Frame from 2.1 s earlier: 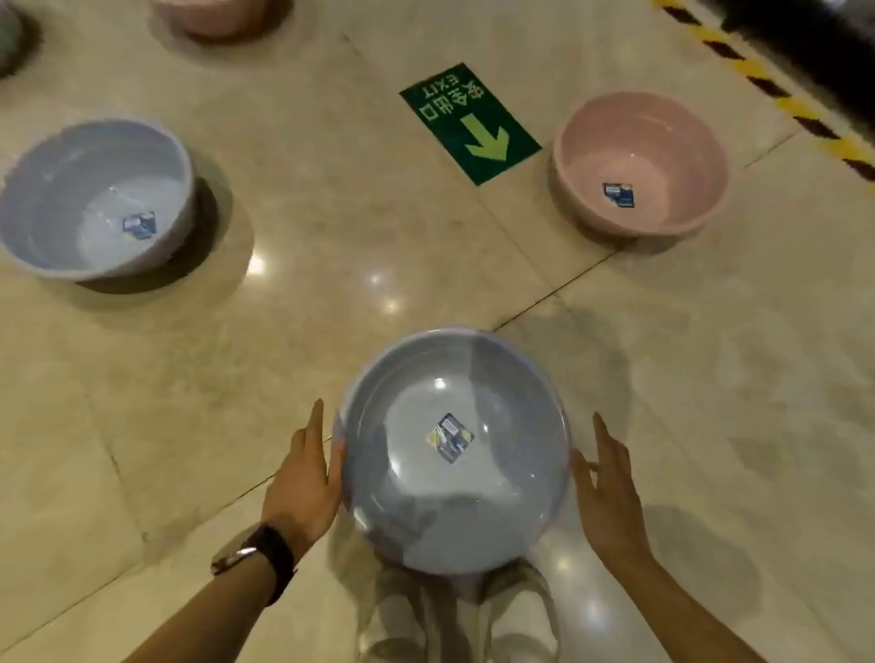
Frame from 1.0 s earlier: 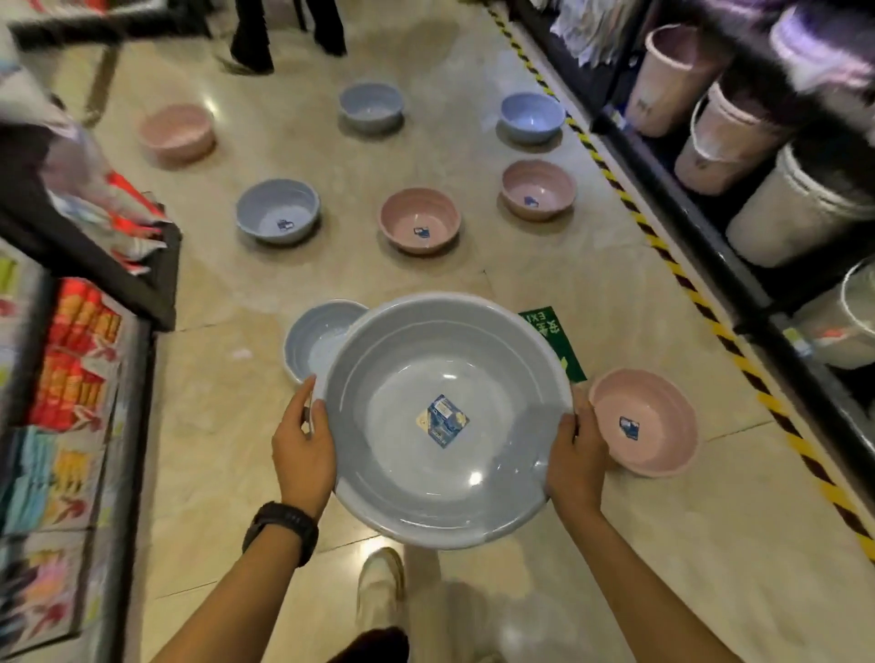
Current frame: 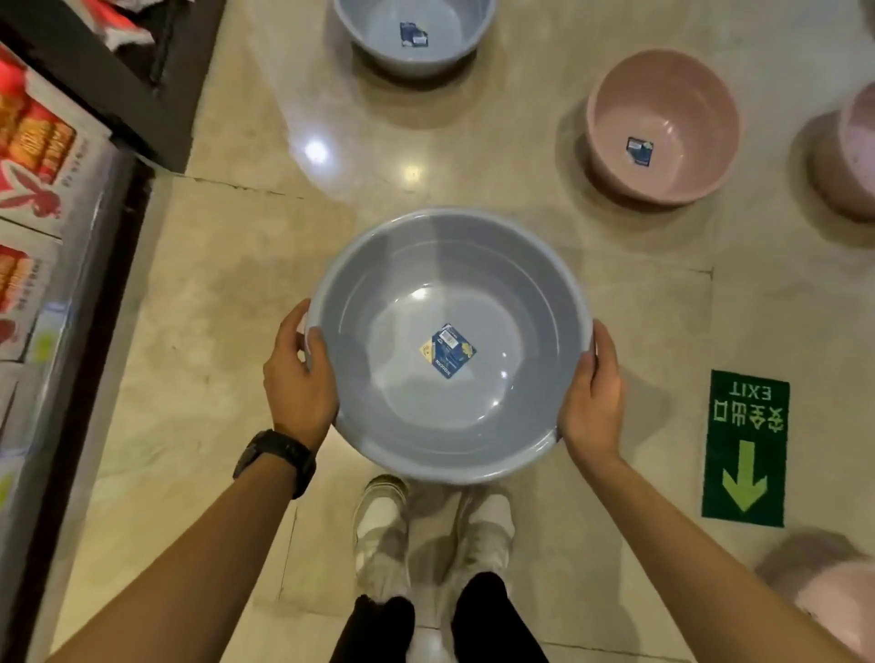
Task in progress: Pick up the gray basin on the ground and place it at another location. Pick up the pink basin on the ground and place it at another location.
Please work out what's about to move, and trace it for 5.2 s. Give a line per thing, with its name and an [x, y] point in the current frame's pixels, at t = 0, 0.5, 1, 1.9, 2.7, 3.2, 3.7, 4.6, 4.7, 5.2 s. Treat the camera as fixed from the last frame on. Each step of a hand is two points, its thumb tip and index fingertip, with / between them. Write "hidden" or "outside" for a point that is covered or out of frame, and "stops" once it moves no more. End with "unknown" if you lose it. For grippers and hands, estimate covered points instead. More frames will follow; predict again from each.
pink plastic basin: [839, 604] [839, 604] [839, 604] [839, 604] [839, 604] [839, 604] [838, 649] outside hidden hidden
left hand: [313, 326]/[306, 300] [344, 341]/[335, 322] [371, 349]/[342, 318] unknown
right hand: [588, 351]/[595, 323] [531, 344]/[541, 323] [528, 356]/[549, 326] unknown

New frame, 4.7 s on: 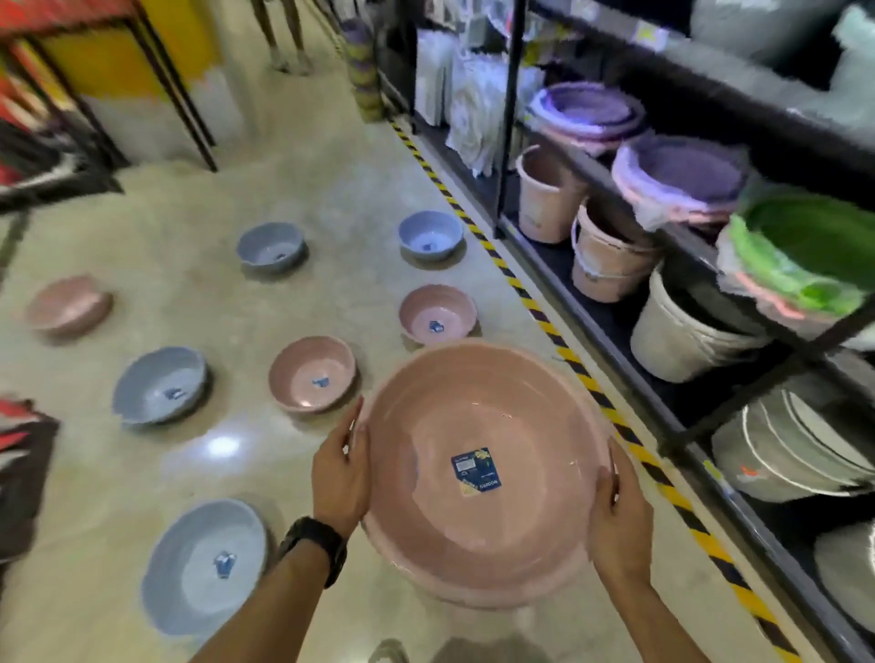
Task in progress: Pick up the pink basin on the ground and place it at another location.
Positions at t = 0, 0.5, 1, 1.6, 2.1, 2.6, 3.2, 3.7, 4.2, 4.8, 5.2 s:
pink plastic basin: [483, 473] [140, 500] [105, 558] [197, 568] [198, 566] [211, 547] stops
left hand: [362, 420]/[361, 394] outside outside [131, 631]/[121, 630] [148, 626]/[138, 631] [22, 523]/outside outside [148, 280]/[108, 250] [143, 250]/[112, 238] [189, 303]/[174, 294] [267, 386]/[252, 390]
right hand: [605, 468]/[609, 436] [206, 412]/[198, 389] [149, 476]/[153, 460] [226, 510]/[221, 502] [234, 511]/[234, 497] [133, 455]/[136, 419] [133, 329]/[143, 266] [338, 242]/[339, 196] [276, 208]/[279, 170] [274, 269]/[281, 251] [324, 341]/[329, 329]

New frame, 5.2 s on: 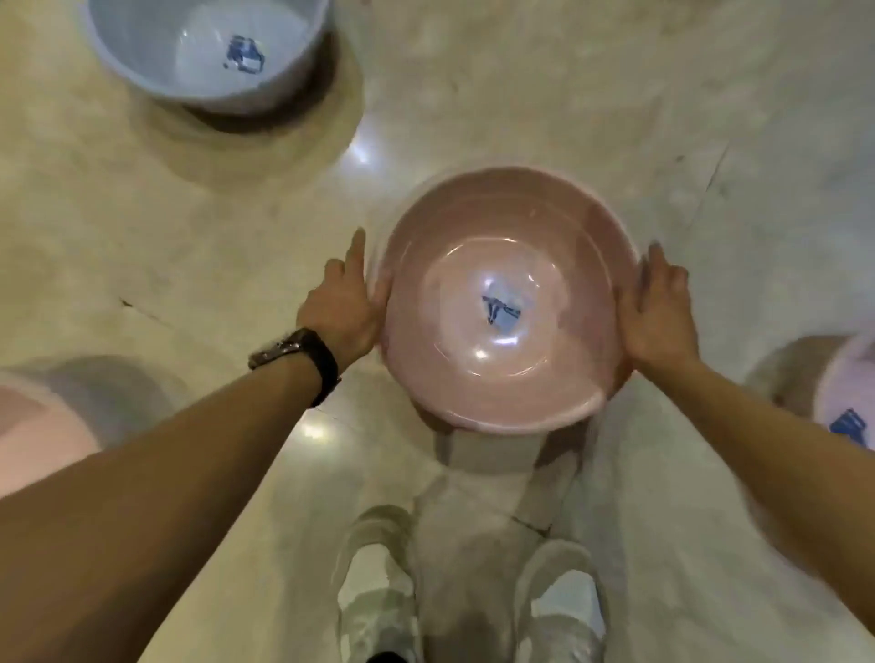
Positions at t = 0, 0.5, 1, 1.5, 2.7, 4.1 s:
pink plastic basin: [507, 299] [507, 285] [498, 279] [341, 281] outside [97, 486]
left hand: [393, 265]/[361, 229] [386, 248]/[385, 237] [373, 243]/[370, 217] outside outside outside
right hand: [622, 274]/[659, 245] [641, 257]/[636, 234] [637, 257]/[634, 231] [584, 153]/[549, 125] outside outside

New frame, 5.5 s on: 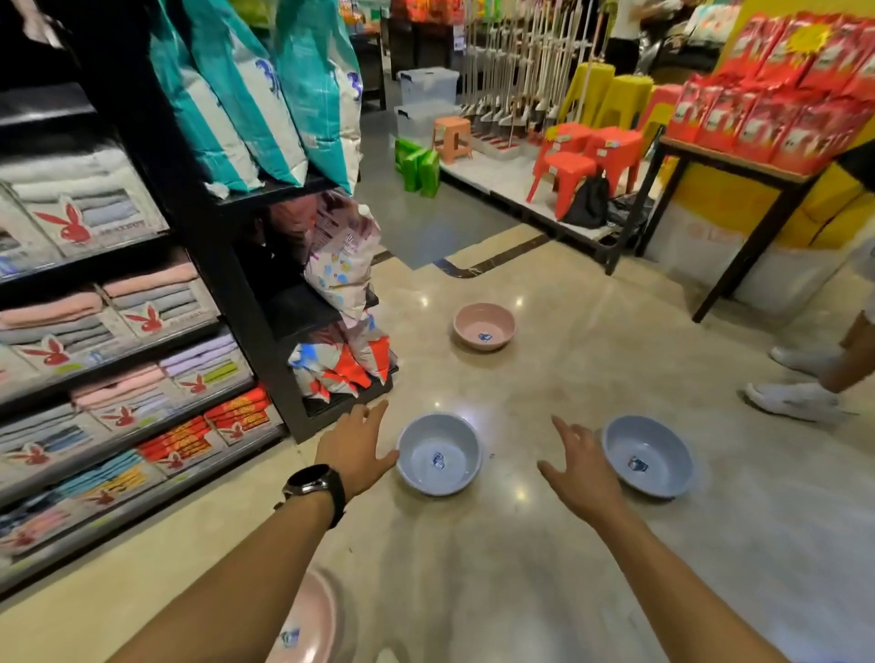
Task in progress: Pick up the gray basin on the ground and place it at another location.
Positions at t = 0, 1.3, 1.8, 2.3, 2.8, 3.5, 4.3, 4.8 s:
gray plastic basin: [439, 454] [438, 455] [439, 456] [441, 446] [370, 455] [239, 621] [278, 629] [291, 640]
left hand: [400, 447]/[384, 397] [401, 447]/[387, 436] [403, 457]/[394, 439] [400, 445]/[393, 437] [309, 469]/[296, 461] outside outside outside
right hand: [540, 459]/[557, 414] [469, 438]/[477, 425] [475, 447]/[476, 431] [482, 436]/[483, 428] [415, 416]/[413, 407] [273, 542]/[271, 528] [305, 563]/[296, 552] [302, 581]/[294, 552]

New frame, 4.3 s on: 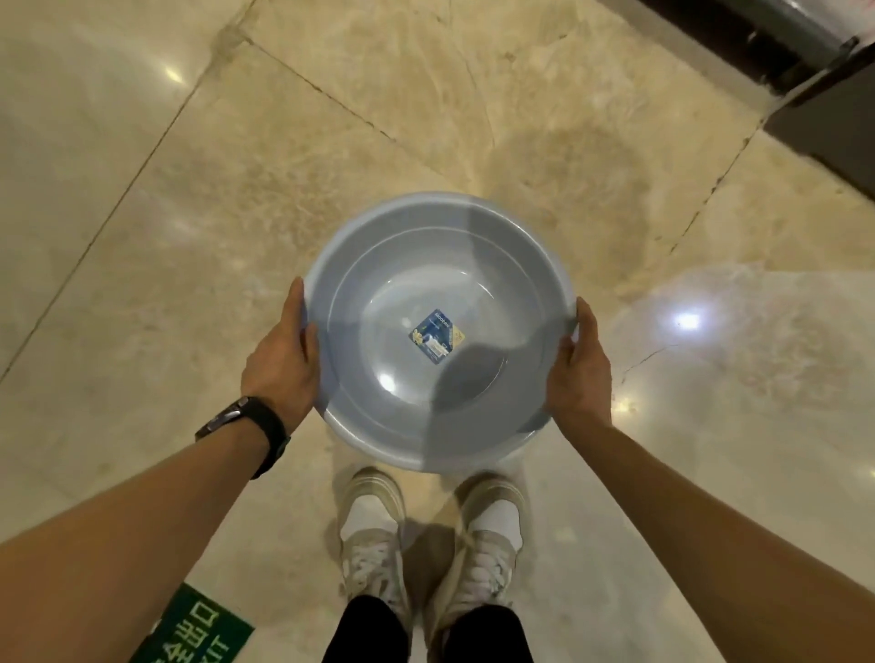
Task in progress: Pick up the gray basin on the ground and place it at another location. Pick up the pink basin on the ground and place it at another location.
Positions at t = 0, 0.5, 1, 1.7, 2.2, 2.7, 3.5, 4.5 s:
gray plastic basin: [439, 332] [432, 354] stops
left hand: [318, 321]/[297, 273] [335, 347]/[315, 293] unknown
right hand: [569, 337]/[580, 297] [541, 365]/[587, 302] unknown

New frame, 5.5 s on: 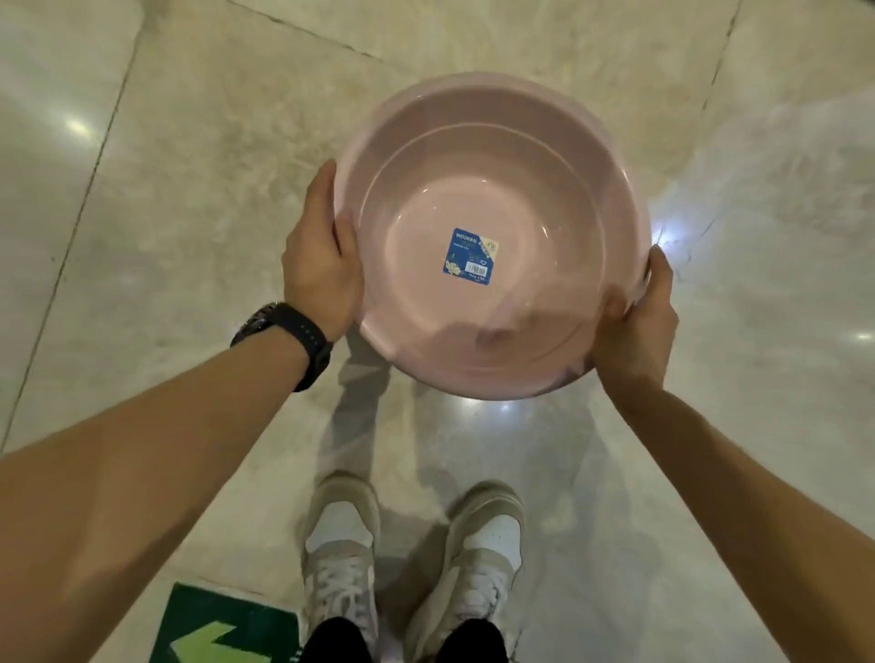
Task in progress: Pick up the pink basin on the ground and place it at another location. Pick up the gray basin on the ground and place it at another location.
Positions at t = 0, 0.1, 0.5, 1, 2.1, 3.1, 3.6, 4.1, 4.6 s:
left hand: [339, 212]/[321, 163] [349, 218]/[331, 172] [361, 245]/[345, 182] unknown

